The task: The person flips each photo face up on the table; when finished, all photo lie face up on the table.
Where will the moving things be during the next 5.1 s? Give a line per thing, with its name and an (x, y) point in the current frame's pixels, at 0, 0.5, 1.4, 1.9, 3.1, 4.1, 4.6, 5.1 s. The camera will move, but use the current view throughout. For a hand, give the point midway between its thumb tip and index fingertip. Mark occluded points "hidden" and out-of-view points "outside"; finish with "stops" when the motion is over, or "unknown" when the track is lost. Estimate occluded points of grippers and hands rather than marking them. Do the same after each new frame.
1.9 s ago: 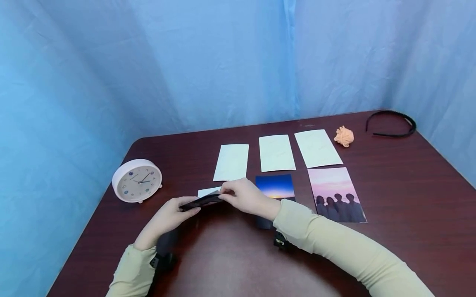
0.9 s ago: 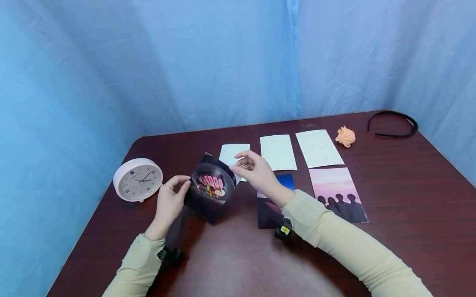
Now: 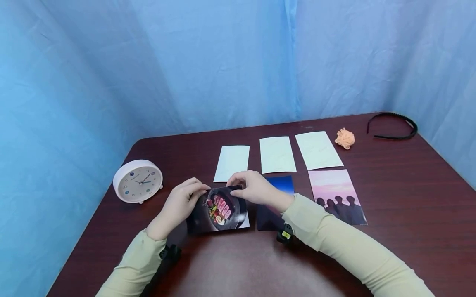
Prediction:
steak dish photo: (218, 210) (218, 210) (222, 195) (227, 164) (225, 168) (224, 195) (226, 202) (230, 205)
left hand: (213, 190) (216, 185) (193, 172) (204, 172) (213, 174) (211, 191) (214, 195) (219, 199)
right hand: (232, 190) (235, 193) (244, 183) (252, 165) (249, 167) (245, 172) (245, 178) (248, 182)

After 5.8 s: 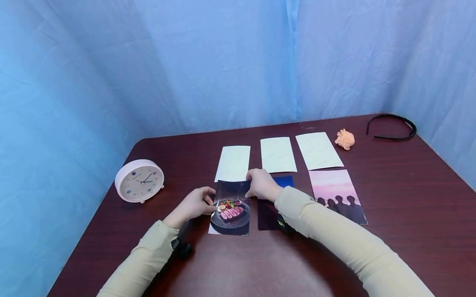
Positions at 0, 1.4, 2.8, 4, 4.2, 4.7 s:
ramen bowl photo: (233, 163) (233, 163) (233, 159) (231, 159) (229, 155) (233, 135)
left hand: (221, 200) (215, 170) (230, 168) (226, 157) (221, 150) (214, 151)
right hand: (249, 187) (248, 167) (245, 163) (242, 163) (242, 159) (254, 139)

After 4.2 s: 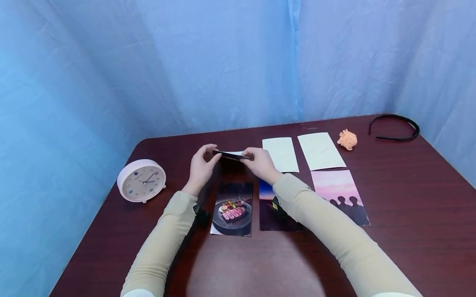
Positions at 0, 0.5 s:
ramen bowl photo: (231, 155) (235, 135)
right hand: (244, 159) (256, 139)

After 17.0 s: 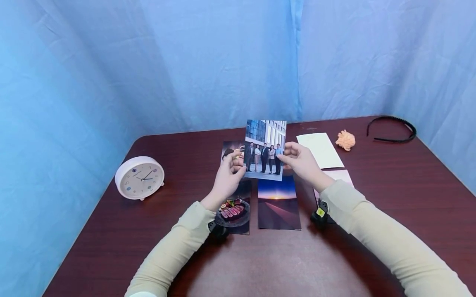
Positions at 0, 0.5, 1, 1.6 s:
business group photo: (265, 150) (263, 147) (265, 139) (274, 145)
left hand: (248, 159) (250, 160) (253, 152) (262, 155)
right hand: (282, 152) (282, 151) (285, 150) (292, 153)

